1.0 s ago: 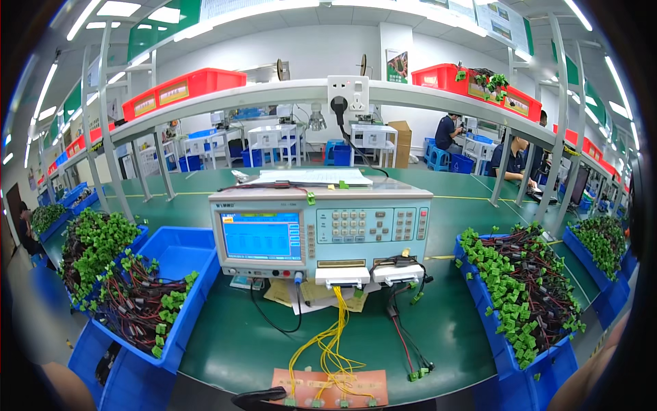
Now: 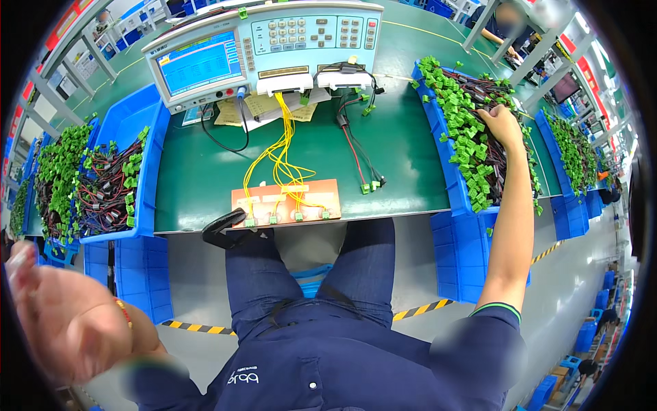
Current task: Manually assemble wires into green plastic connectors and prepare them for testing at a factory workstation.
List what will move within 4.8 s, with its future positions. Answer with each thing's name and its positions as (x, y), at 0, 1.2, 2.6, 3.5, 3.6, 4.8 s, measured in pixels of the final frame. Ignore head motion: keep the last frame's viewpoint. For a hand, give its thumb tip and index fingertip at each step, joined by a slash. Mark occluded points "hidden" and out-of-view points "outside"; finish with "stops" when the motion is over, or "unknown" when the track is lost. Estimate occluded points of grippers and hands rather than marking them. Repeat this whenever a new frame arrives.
wire harness with green connectors: (487, 111) (358, 289) (316, 272) (321, 248) (322, 248) (309, 248)
left hand: (70, 308)/(34, 273) (338, 255)/(353, 254) (303, 238)/(304, 231) (303, 222)/(321, 238) (303, 221)/(321, 238) (303, 258)/(297, 230)
right hand: (481, 107)/(493, 118) (375, 298)/(380, 293) (343, 232)/(333, 236) (333, 235)/(326, 242) (329, 248)/(326, 241) (331, 247)/(321, 234)

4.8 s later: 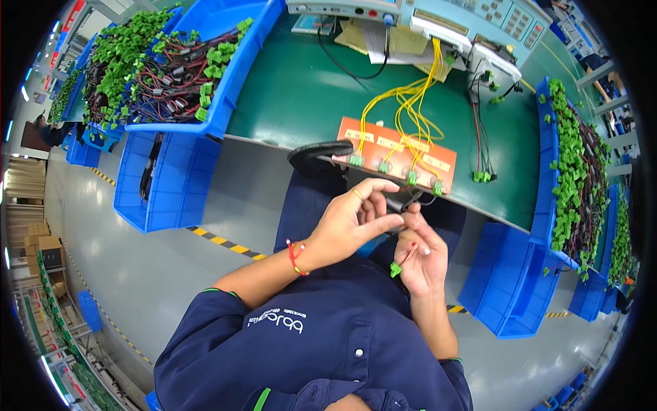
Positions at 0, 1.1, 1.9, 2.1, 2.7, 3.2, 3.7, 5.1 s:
wire harness with green connectors: (402, 214) (364, 209) (365, 204) (368, 198) (374, 201) (373, 204) (377, 215) (333, 215)
left hand: (394, 223)/(399, 190) (318, 191)/(339, 192) (351, 180)/(357, 188) (352, 178)/(360, 184) (351, 172)/(369, 177) (350, 174)/(361, 173) (370, 177)/(383, 190) (355, 201)/(372, 226)
right hand: (423, 221)/(419, 204) (392, 259)/(381, 241) (383, 185)/(373, 182) (384, 183)/(369, 181) (347, 249)/(336, 241) (479, 237)/(457, 228) (432, 228)/(424, 219) (600, 196)/(599, 195)

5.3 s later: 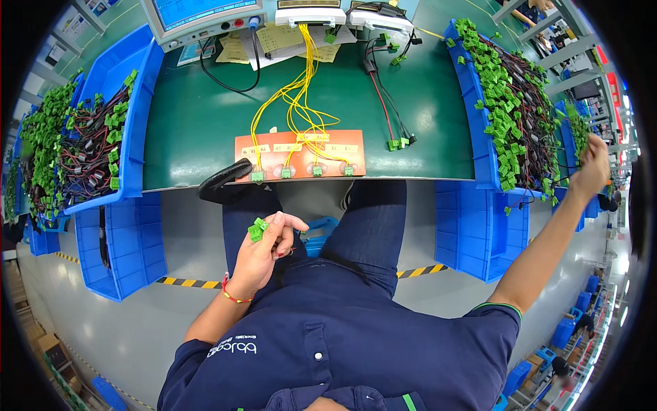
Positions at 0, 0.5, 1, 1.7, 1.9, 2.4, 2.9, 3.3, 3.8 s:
wire harness with green connectors: (261, 232) (307, 240) (270, 232) (275, 219) (271, 211) (262, 203) (261, 203) (257, 228) (248, 221)
wire harness with green connectors: (578, 139) (374, 231) (313, 223) (307, 222) (306, 221) (295, 228) (294, 226) (305, 222) (283, 225)
red and black wire harness with green connectors: (382, 95) (382, 95) (382, 95) (382, 95) (382, 95) (382, 95) (382, 95) (382, 95) (386, 116)
left hand: (278, 214)/(303, 229) (333, 226)/(355, 224) (291, 218)/(306, 198) (298, 205)/(310, 205) (294, 202)/(298, 204) (293, 192)/(289, 196) (292, 190)/(289, 194) (281, 207)/(285, 195) (269, 201)/(274, 190)
right hand: (593, 142)/(587, 132) (389, 210)/(389, 198) (328, 211)/(323, 201) (317, 228)/(318, 213) (321, 226)/(319, 217) (306, 241)/(297, 229) (303, 228)/(300, 217) (309, 215)/(309, 207) (402, 142)/(407, 127)

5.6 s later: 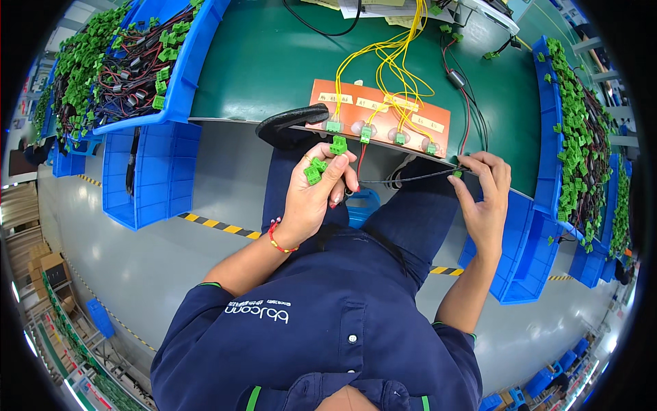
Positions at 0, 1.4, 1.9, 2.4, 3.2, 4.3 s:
wire harness with green connectors: (315, 172) (291, 164) (315, 190) (363, 216) (357, 199) (288, 174)
wire harness with green connectors: (351, 187) (339, 184) (352, 196) (388, 195) (384, 207) (370, 207)
red and black wire harness with green connectors: (466, 105) (494, 79) stops
left hand: (341, 157)/(350, 159) (320, 150)/(331, 145) (347, 190)/(353, 186) (390, 209)/(397, 188) (389, 194)/(393, 205) (320, 162)/(320, 177)
right hand: (458, 180)/(467, 160) (355, 204)/(353, 194) (400, 215)/(400, 207) (406, 201)/(407, 188) (418, 189)/(395, 172) (470, 188)/(456, 185)

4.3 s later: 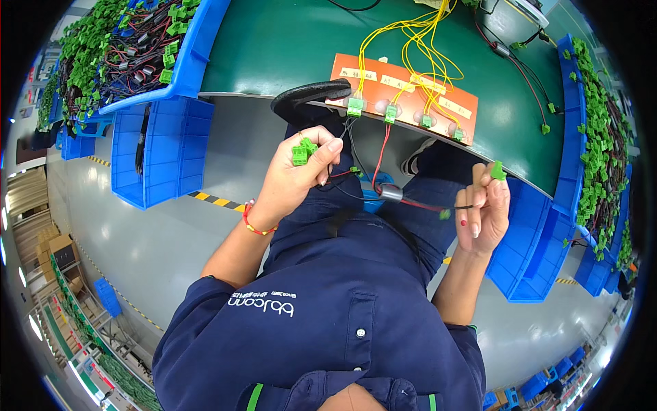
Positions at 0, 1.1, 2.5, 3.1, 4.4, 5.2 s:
wire harness with green connectors: (305, 153) (343, 184) (348, 195) (344, 208) (294, 150) (332, 133)
wire harness with green connectors: (390, 192) (369, 181) (371, 199) (368, 197) (377, 167) (381, 195)
left hand: (340, 142)/(338, 157) (374, 191)/(378, 172) (378, 215)/(388, 206) (372, 216)/(378, 203) (312, 139)/(332, 134) (367, 131)/(375, 146)
right hand: (495, 180)/(481, 176) (454, 159)/(439, 154) (417, 153)/(411, 150) (423, 144)/(393, 143) (488, 211)/(460, 206) (417, 175)/(391, 188)

